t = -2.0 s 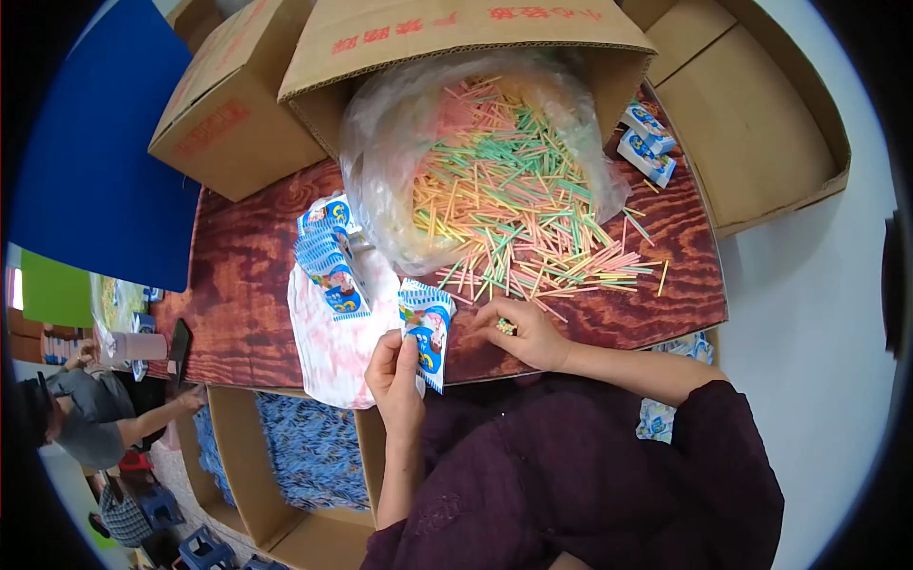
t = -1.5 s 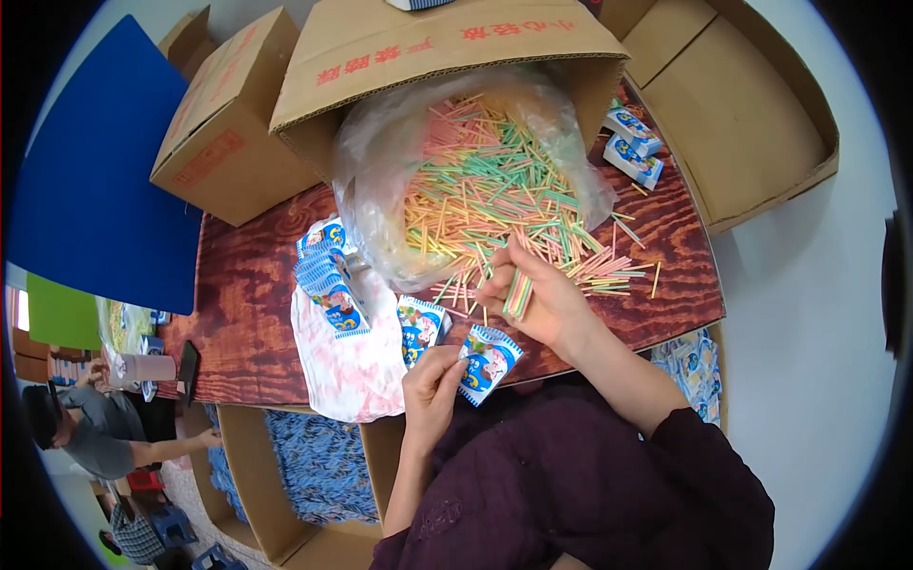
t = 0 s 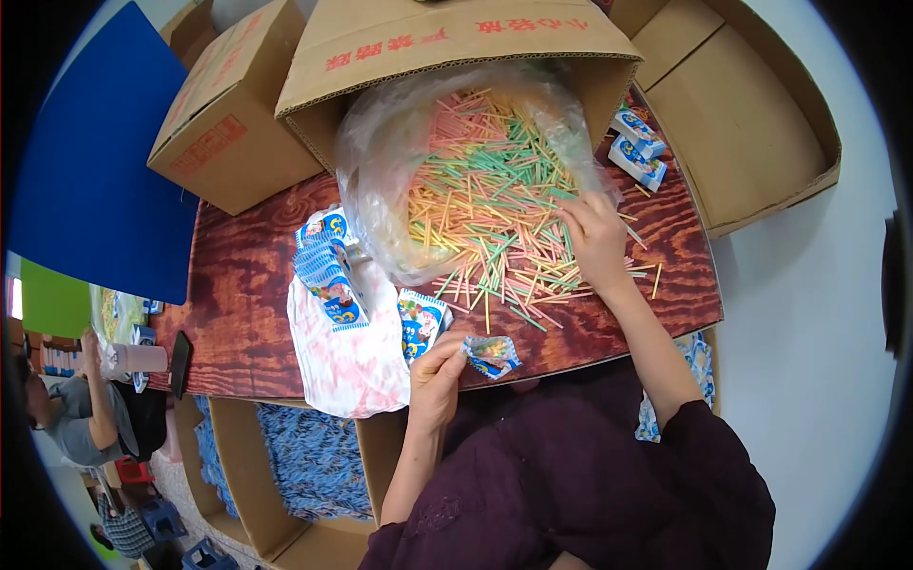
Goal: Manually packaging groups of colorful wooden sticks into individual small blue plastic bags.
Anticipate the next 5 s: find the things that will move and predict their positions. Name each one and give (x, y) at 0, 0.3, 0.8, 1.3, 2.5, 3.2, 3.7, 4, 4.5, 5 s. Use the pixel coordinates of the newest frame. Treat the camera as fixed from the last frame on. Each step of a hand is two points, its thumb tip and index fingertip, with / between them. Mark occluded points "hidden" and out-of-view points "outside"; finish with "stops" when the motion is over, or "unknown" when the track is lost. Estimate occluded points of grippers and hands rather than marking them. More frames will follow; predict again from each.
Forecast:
small blue printed plastic bag: (491, 356) (496, 358) (488, 355) (488, 370) (339, 312) stops
small blue printed plastic bag: (421, 322) (421, 322) (421, 322) (421, 322) (421, 322) (421, 322) (482, 341) (482, 335) (487, 315) (451, 311)
left hand: (459, 355)/(469, 342) (465, 356)/(478, 348) (468, 352)/(479, 338) (478, 367)/(484, 354) (417, 333)/(414, 331) (424, 341)/(418, 345) (470, 344)/(458, 334) (473, 332)/(468, 336) (473, 320)/(467, 325) (439, 323)/(438, 331)
right hand: (564, 214)/(564, 204) (587, 205)/(584, 196) (499, 341)/(499, 323) (489, 369)/(492, 361) (496, 342)/(488, 342) (442, 343)/(439, 351) (482, 317)/(498, 314) (492, 311)/(503, 307) (537, 244)/(561, 227) (548, 218)/(553, 224)

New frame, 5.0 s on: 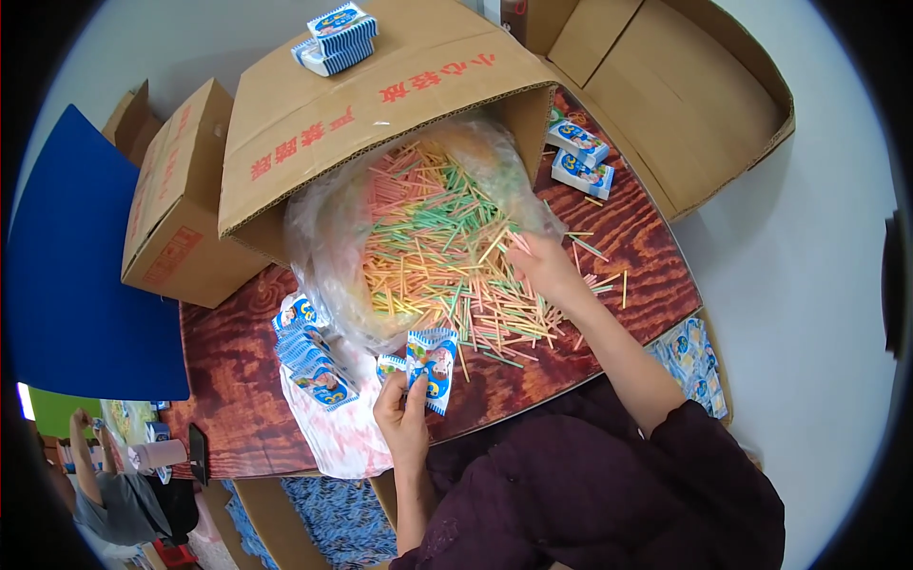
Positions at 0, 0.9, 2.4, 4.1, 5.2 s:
small blue printed plastic bag: (431, 366) (438, 371) (515, 395) (463, 379) (450, 386)
bunch of colorful sticks: (519, 244) (513, 245) (474, 375) (494, 315) (449, 386)
left hand: (421, 381)/(422, 388) (432, 384)/(434, 387) (490, 405)/(481, 392) (442, 391)/(443, 389) (456, 396)/(455, 372)
right hand: (503, 255)/(511, 258) (487, 234)/(490, 250) (450, 392)/(443, 371) (490, 270)/(471, 291) (472, 391)/(445, 367)

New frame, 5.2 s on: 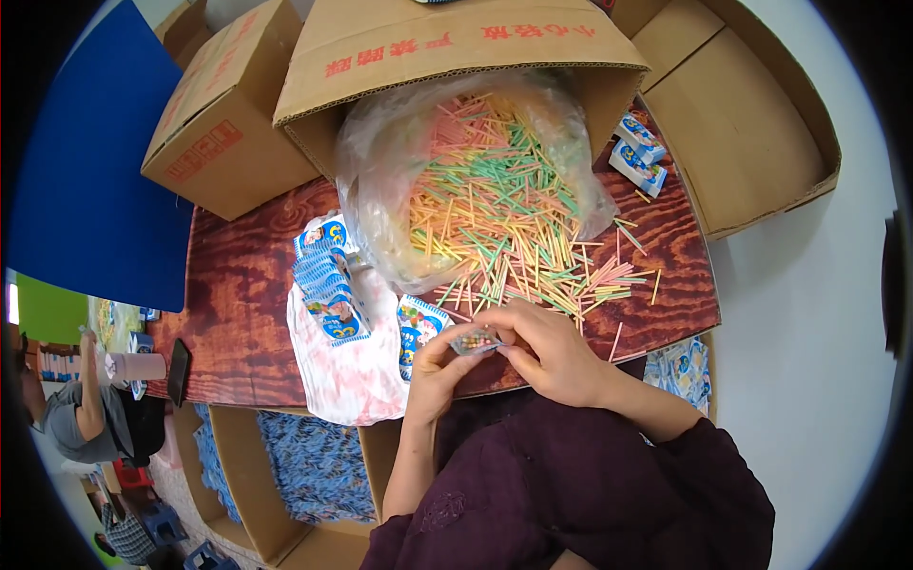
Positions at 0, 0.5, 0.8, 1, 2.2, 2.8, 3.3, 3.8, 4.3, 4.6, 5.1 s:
small blue printed plastic bag: (475, 341) (485, 363) (487, 363) (482, 362) (473, 354) (344, 320) stops
small blue printed plastic bag: (419, 329) (419, 329) (419, 329) (419, 329) (419, 329) (419, 329) (419, 329) (419, 329) (453, 352) (463, 357) (448, 343)
bunch of colorful sticks: (475, 339) (484, 362) (484, 360) (481, 361) (473, 353) hidden hidden hidden hidden hidden hidden
left hand: (476, 353)/(480, 328) (476, 365)/(487, 342) (476, 363)/(486, 340) (475, 362)/(485, 339) (475, 362)/(477, 342) (340, 330)/(318, 333) (425, 346)/(418, 340) (405, 341)/(400, 355) (442, 354)/(431, 345) (448, 354)/(445, 360) (432, 347)/(433, 353)
right hand: (502, 347)/(483, 315) (536, 253)/(536, 244) (540, 248)/(537, 235) (557, 238)/(552, 226) (488, 380)/(489, 351) (529, 332)/(523, 326) (531, 330)/(528, 322) (500, 344)/(499, 338) (453, 336)/(453, 332) (470, 337)/(479, 335) (550, 298)/(559, 263)

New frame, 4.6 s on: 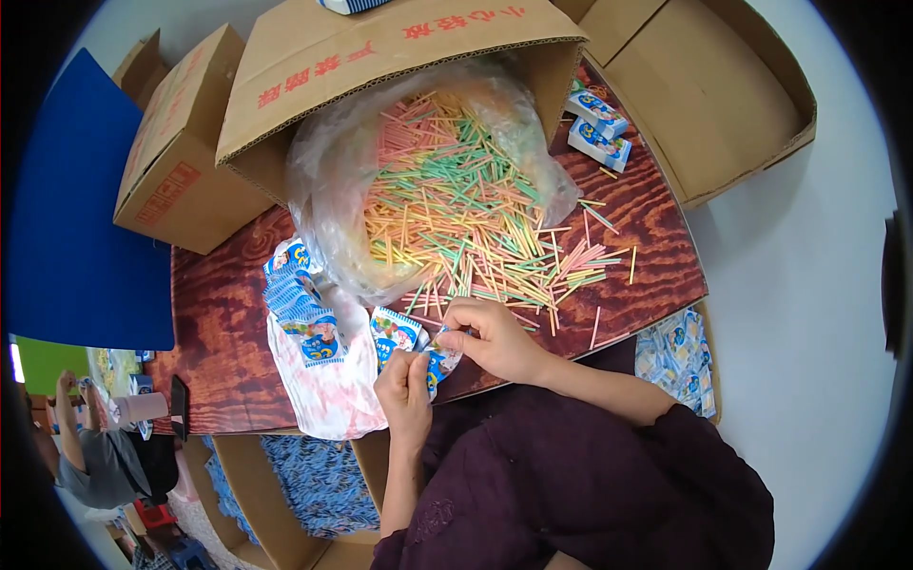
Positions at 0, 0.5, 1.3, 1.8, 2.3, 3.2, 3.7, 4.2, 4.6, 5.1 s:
small blue printed plastic bag: (438, 361) (423, 348) (431, 348) (426, 346) (443, 285) (486, 270) (392, 293) (435, 311) (537, 353) (449, 346)
bunch of colorful sticks: hidden hidden (521, 226) (511, 257) (502, 290) (497, 329) (505, 278) (511, 289) (513, 301) (519, 267)
left hand: (425, 359)/(422, 366) (408, 354)/(411, 359) (411, 353)/(413, 357) (405, 351)/(410, 351) (427, 292)/(437, 289) (458, 278)/(465, 283) (382, 309)/(392, 305) (416, 321)/(424, 317) (516, 349)/(513, 341) (433, 350)/(437, 344)
right hand: (442, 340)/(451, 337) (520, 291)/(525, 254) (530, 225)/(526, 215) (497, 233)/(475, 236) (477, 259)/(464, 265) (460, 299)/(470, 310) (479, 281)/(483, 278) (482, 295)/(489, 291) (487, 301)/(487, 290) (492, 259)/(481, 257)

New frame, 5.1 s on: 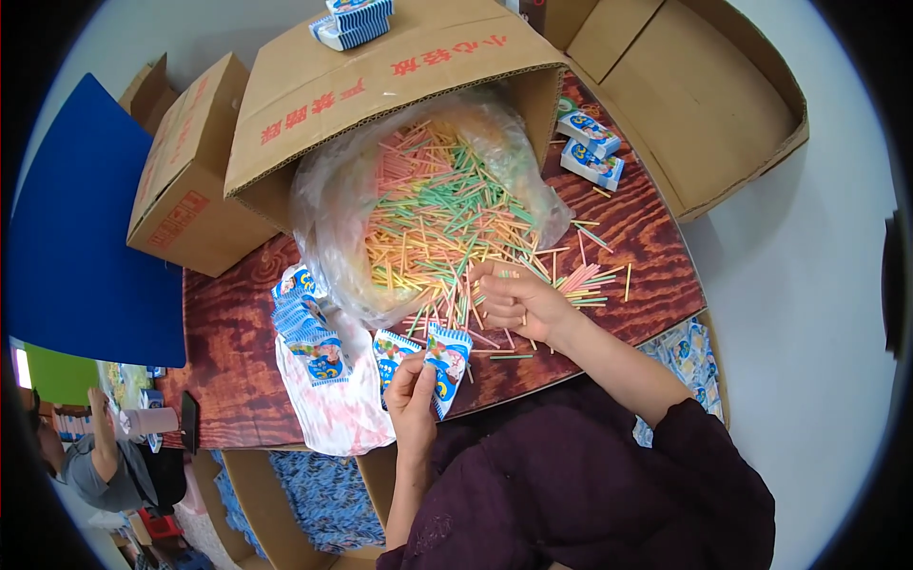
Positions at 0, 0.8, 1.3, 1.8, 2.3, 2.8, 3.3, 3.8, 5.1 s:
small blue printed plastic bag: (447, 366) (438, 376) (437, 373) (430, 367) (424, 373) (437, 367) (456, 360) (461, 357) (465, 363)
bunch of colorful sticks: (511, 289) (512, 350) (511, 293) (508, 279) (514, 275) (517, 283) (507, 275) (519, 250) (483, 328)
left hand: (430, 371)/(435, 365) (418, 377)/(423, 375) (415, 375)/(420, 371) (408, 372)/(414, 368) (404, 376)/(410, 375) (417, 371)/(422, 371) (434, 362)/(439, 360) (441, 357)/(445, 350) (445, 362)/(446, 357)
right hand: (484, 282)/(473, 281) (473, 352)/(475, 316) (484, 278)/(472, 270) (485, 261)/(473, 257) (485, 264)/(471, 251) (491, 276)/(470, 254) (484, 267)/(476, 267) (498, 228)/(478, 231) (482, 291)/(457, 296)

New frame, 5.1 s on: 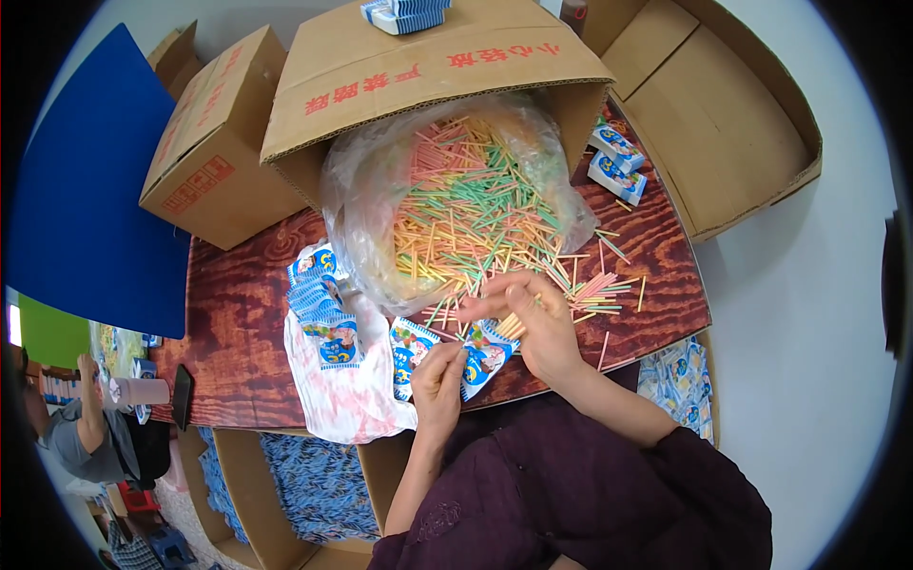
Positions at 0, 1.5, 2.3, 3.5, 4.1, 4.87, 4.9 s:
small blue printed plastic bag: (484, 358) (500, 366) (502, 364) (502, 364) (500, 366) (433, 356) (432, 357)
bunch of colorful sticks: (514, 322) (529, 318) (529, 312) (536, 333) (541, 326) (513, 320) (509, 320)
left hand: (464, 355)/(464, 350) (474, 362)/(478, 353) (481, 359)/(485, 355) (482, 354)/(485, 349) (484, 357)/(488, 353) (427, 355)/(433, 348) (425, 355)/(431, 348)
right hand: (518, 286)/(490, 289) (512, 277)/(489, 276) (507, 286)/(478, 288) (526, 290)/(500, 289) (540, 292)/(513, 293) (487, 313)/(489, 308) (478, 316)/(482, 308)

